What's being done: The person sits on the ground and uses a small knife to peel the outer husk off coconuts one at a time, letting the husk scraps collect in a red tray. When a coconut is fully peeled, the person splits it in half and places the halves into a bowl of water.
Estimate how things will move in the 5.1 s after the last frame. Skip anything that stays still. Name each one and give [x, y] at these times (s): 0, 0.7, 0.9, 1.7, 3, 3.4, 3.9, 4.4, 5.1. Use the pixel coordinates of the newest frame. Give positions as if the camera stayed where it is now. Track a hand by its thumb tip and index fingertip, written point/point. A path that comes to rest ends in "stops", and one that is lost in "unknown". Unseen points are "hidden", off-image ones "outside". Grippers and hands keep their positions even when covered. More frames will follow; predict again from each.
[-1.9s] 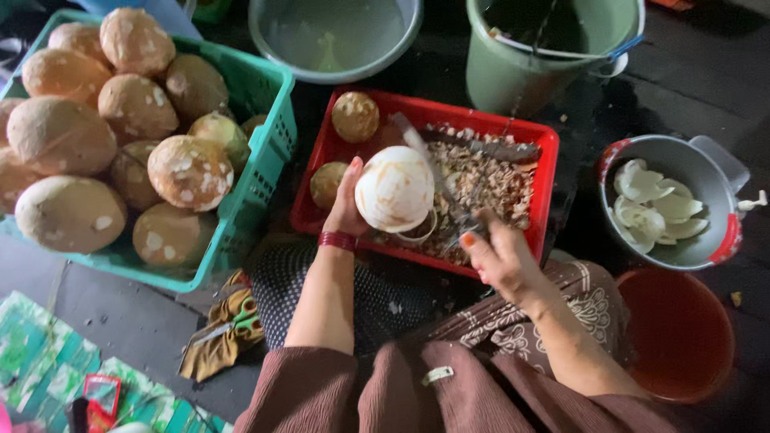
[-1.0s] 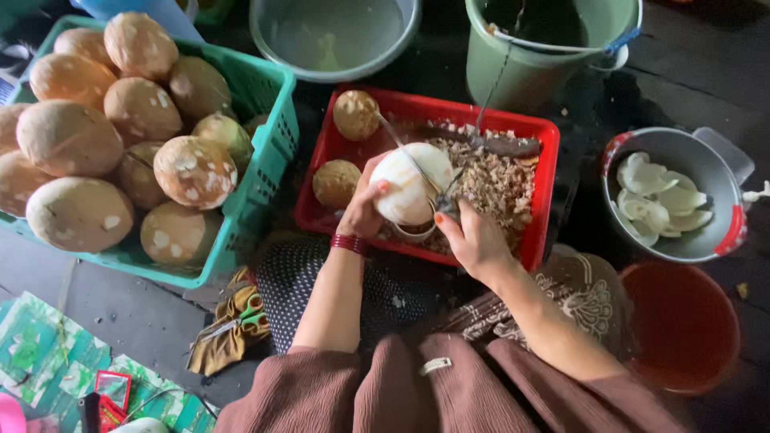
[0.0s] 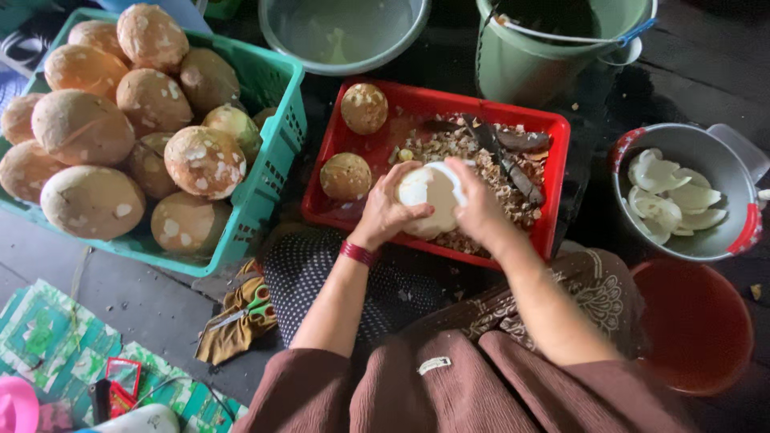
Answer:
white peeled coconut: [431, 200] [400, 165] [415, 166] [413, 172] [369, 59] [392, 61] [472, 166] [524, 199] [682, 171]
left hand: [437, 209]/[419, 162] [368, 169]/[365, 129] [384, 180]/[378, 138] [377, 171]/[382, 130] [343, 48]/[327, 45] [368, 43]/[356, 24] [403, 172]/[405, 148] [519, 181]/[514, 156] [409, 179]/[403, 159]
right hand: [454, 207]/[441, 159] [441, 172]/[452, 152] [435, 191]/[442, 156] [436, 116]/[419, 94] outside [402, 23]/[411, 0] [483, 141]/[475, 118] [541, 186]/[526, 173] [533, 164]/[530, 159]

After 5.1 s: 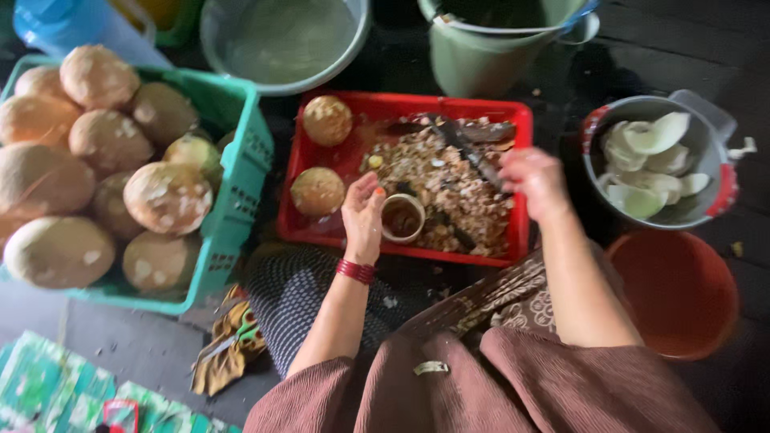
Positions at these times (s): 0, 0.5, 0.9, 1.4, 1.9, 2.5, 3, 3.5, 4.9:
small metal peeler: [451, 224] [451, 224] [473, 191] [448, 204] [439, 193] [426, 185] [455, 188] [447, 174] [409, 161]
brown coconut with many white patches: [167, 197] [167, 197] [167, 197] [167, 192] [152, 146] [207, 107] stops
large oval tan coconut: [42, 180] [42, 180] [42, 180] [42, 180] [42, 180] [52, 137] [407, 193] [419, 188] [396, 203]
left hand: [383, 183]/[375, 164] [365, 188]/[355, 173] [393, 199]/[389, 184] [248, 170]/[206, 147] [179, 125]/[104, 115] [138, 153]/[18, 110] [420, 211]/[400, 154] [144, 200]/[53, 172] [403, 227]/[354, 172]
right hand: [502, 154]/[500, 148] [462, 214]/[456, 184] [476, 188]/[476, 165] [461, 217]/[464, 191] [462, 207]/[465, 180] [447, 203]/[456, 175] [457, 200]/[462, 174] [464, 184]/[470, 159] [427, 182]/[416, 180]

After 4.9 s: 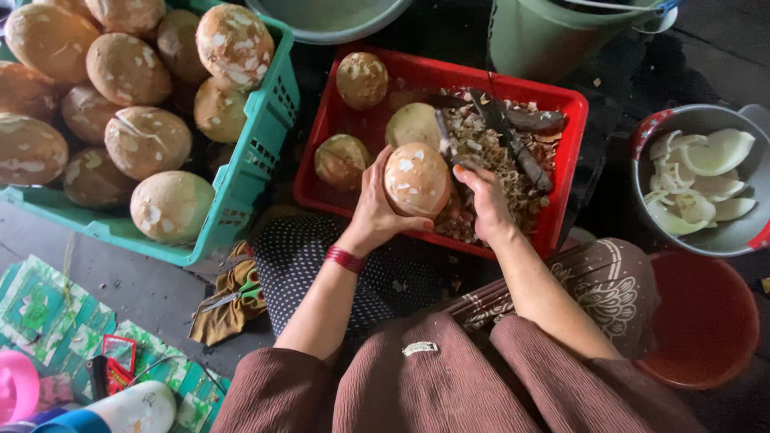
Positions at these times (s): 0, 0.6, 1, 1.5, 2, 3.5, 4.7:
dark knife with wooden handle: [515, 144] [515, 144] [515, 144] [503, 135] [487, 177] [436, 216] [426, 211]
small metal peeler: [446, 140] [462, 166] [487, 229] [487, 229] hidden hidden hidden
left hand: [424, 209]/[381, 142] [429, 226]/[378, 161] [431, 226]/[388, 150] [437, 227]/[388, 149] [426, 204]/[383, 147] [431, 213]/[395, 142] [434, 202]/[397, 138]
right hand: [457, 165]/[446, 160] [457, 174]/[461, 169] [510, 153]/[505, 122] [506, 152]/[514, 137] [514, 205]/[519, 186] [429, 213]/[446, 154] [419, 208]/[443, 151]

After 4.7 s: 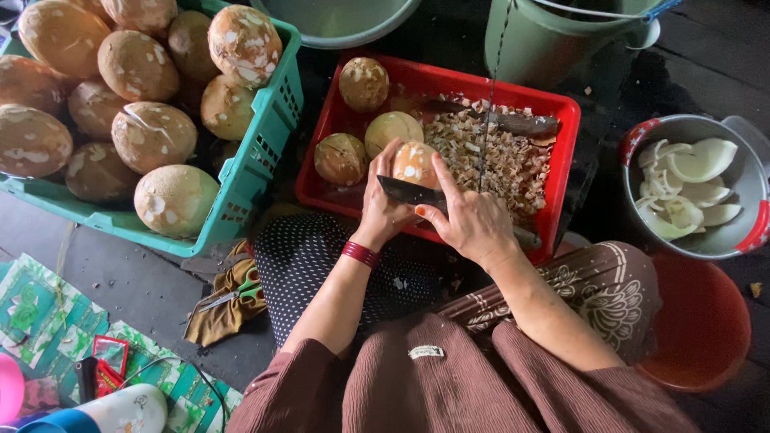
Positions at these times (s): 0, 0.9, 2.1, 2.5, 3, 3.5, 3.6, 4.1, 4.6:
dark knife with wooden handle: [431, 200] [469, 219] [430, 146] [469, 212] [429, 188] [417, 184] [421, 156] [417, 189] [462, 195]
right hand: [419, 209]/[442, 154] [447, 167]/[444, 161] [431, 158]/[447, 165] [461, 165]/[453, 194] [426, 197]/[445, 156] [416, 185]/[443, 150] [419, 171]/[443, 156] [412, 191]/[444, 152] [459, 161]/[447, 183]

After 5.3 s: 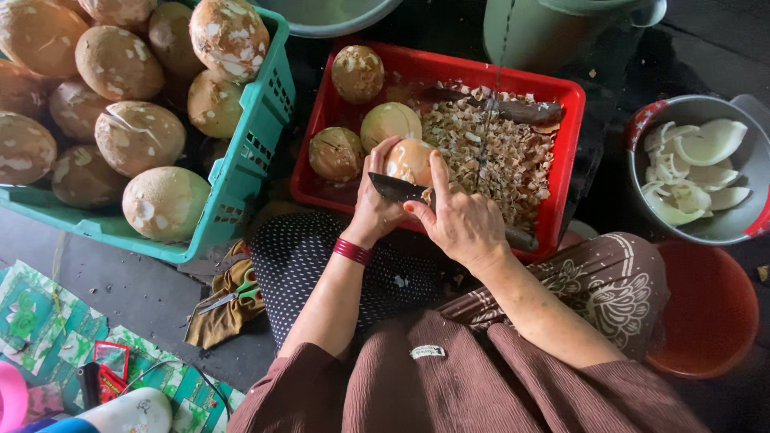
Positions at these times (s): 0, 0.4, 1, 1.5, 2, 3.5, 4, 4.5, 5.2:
dark knife with wooden handle: [415, 192] [434, 147] [451, 144] [436, 172] [442, 157] [433, 189] [436, 155] [473, 197] [432, 179]
large oval tan coconut: [410, 170] [418, 175] [416, 175] [409, 175] [411, 176] [419, 177] [422, 181] [419, 177] [416, 174]
right hand: [409, 201]/[440, 151] [431, 165]/[449, 142] [444, 144]/[446, 144] [430, 183]/[460, 147] [441, 175]/[453, 170] [428, 197]/[452, 149] [432, 171]/[450, 158] [450, 183]/[450, 154] [419, 195]/[451, 150]

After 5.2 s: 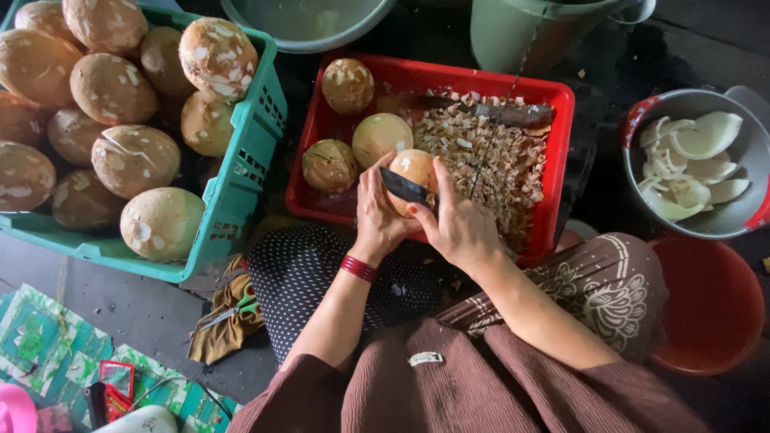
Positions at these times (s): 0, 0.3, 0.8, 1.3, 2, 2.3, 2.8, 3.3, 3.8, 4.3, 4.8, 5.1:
dark knife with wooden handle: [416, 192] [415, 178] [460, 204] [484, 165] [511, 200] stops
small metal peeler: hidden hidden hidden [463, 213] [469, 191] [471, 181] [438, 140] [441, 163] [444, 151] [444, 147] [440, 149] [435, 135]
large oval tan coconut: [410, 182] [410, 175] [411, 178] [412, 182] [413, 186] [415, 188] [410, 186] [423, 184] [428, 186] stops
left hand: [429, 213]/[390, 155] [434, 204]/[386, 151] [436, 214]/[381, 159] [436, 213]/[381, 157] [438, 217]/[384, 157] [439, 217]/[388, 160] [434, 209]/[395, 154] [449, 215]/[411, 155] [447, 213]/[417, 159] stops
right hand: [415, 202]/[444, 156] [414, 180]/[441, 156] [455, 156]/[440, 166] [478, 171]/[483, 153] [467, 226]/[459, 190] [464, 199]/[454, 170] [449, 161]/[437, 161] [443, 171]/[439, 170] [441, 164]/[431, 155] [436, 174]/[430, 169] [443, 168]/[435, 167] [434, 163]/[423, 167]

